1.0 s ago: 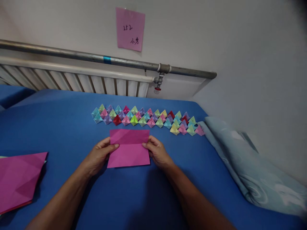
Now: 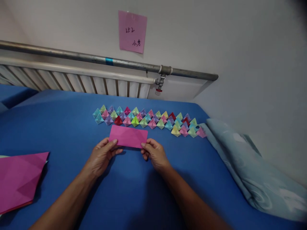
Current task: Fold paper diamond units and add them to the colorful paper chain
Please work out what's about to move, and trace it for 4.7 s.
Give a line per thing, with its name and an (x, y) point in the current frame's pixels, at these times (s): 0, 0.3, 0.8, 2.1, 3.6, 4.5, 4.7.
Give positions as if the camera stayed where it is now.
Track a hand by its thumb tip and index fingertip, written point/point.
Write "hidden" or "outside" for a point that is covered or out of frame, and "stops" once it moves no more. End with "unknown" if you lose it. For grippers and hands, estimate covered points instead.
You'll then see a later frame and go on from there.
magenta square origami paper: (129, 137) (126, 138) (128, 140) (130, 140) (129, 138) (120, 146) (124, 151)
left hand: (121, 141)/(117, 140) (122, 141)/(119, 141) (124, 143)/(120, 143) (121, 138)/(122, 141) (134, 149)/(133, 152) (118, 141)/(117, 138) (118, 142)/(118, 141)
right hand: (141, 143)/(144, 146) (139, 145)/(142, 148) (141, 142)/(142, 146) (142, 140)/(143, 148) (139, 142)/(139, 148) (124, 162)/(126, 152) (139, 150)/(133, 143)

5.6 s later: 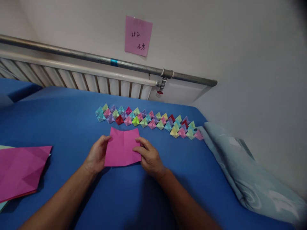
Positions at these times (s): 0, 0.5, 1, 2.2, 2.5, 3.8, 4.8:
magenta square origami paper: (123, 148) (127, 147) (129, 151) (129, 138) (133, 139) (135, 135) (136, 135)
left hand: (115, 138)/(117, 136) (121, 144)/(119, 134) (120, 142)/(117, 134) (122, 140)/(120, 142) (128, 142)/(125, 145) (127, 141)/(124, 144) (124, 140)/(119, 135)
right hand: (140, 151)/(131, 150) (142, 150)/(135, 148) (144, 152)/(137, 150) (136, 152)/(136, 144) (132, 150)/(132, 149) (142, 140)/(142, 144) (144, 139)/(142, 145)

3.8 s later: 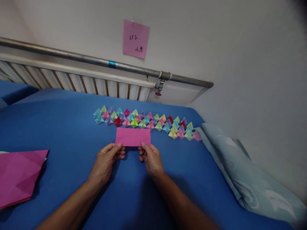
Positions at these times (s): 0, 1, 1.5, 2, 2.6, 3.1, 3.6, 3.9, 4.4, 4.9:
magenta square origami paper: (133, 137) (135, 137) (132, 138) (131, 139) (131, 142) (128, 145) (127, 146) (126, 148) (125, 149) (128, 150)
left hand: (125, 143)/(123, 147) (122, 142)/(117, 138) (125, 145)/(124, 143) (123, 145)/(124, 141) (125, 148)/(124, 142) (126, 147)/(118, 142) unknown
right hand: (141, 142)/(141, 147) (142, 142)/(141, 147) (143, 142)/(143, 144) (142, 147)/(143, 141) (142, 148)/(141, 144) (137, 151)/(138, 150) (136, 151)/(136, 151) (134, 153)/(137, 155) (132, 154)/(138, 158) (132, 153)/(136, 157)

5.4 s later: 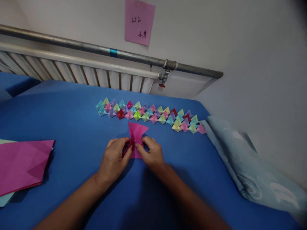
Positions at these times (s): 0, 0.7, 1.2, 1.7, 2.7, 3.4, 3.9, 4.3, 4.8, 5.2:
magenta square origami paper: (136, 140) (135, 140) (135, 140) (135, 140) (133, 134) (132, 135) (135, 137) stops
left hand: (131, 145)/(131, 141) (130, 145)/(132, 143) (131, 145)/(133, 142) (129, 144)/(134, 141) (125, 135)/(118, 133) (125, 137)/(123, 134) (129, 143)/(132, 141) (131, 145)/(134, 143) (130, 144)/(133, 142) (129, 144)/(133, 141)
right hand: (137, 142)/(141, 148) (137, 143)/(134, 142) (137, 143)/(134, 143) (136, 144)/(132, 144) (146, 135)/(148, 135) (143, 137)/(143, 137) (140, 139)/(139, 140) (137, 143)/(133, 142) (137, 145)/(133, 143) (136, 145)/(132, 145)

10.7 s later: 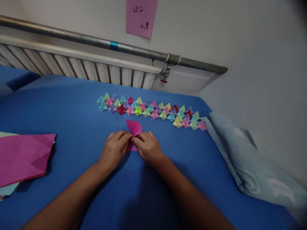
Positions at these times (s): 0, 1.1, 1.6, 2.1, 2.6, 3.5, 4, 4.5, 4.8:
left hand: (129, 138)/(133, 136) (130, 142)/(136, 137) (128, 139)/(133, 135) (126, 137)/(131, 134) (129, 136)/(131, 134) (128, 131)/(124, 125) (122, 127)/(117, 116) (125, 133)/(125, 126) (123, 130)/(125, 127)
right hand: (134, 140)/(131, 139) (132, 144)/(129, 141) (133, 142)/(126, 137) (134, 139)/(137, 132) (140, 138)/(135, 130) (145, 133)/(146, 124) (141, 135)/(139, 129) (143, 133)/(142, 128) (145, 132)/(142, 129)

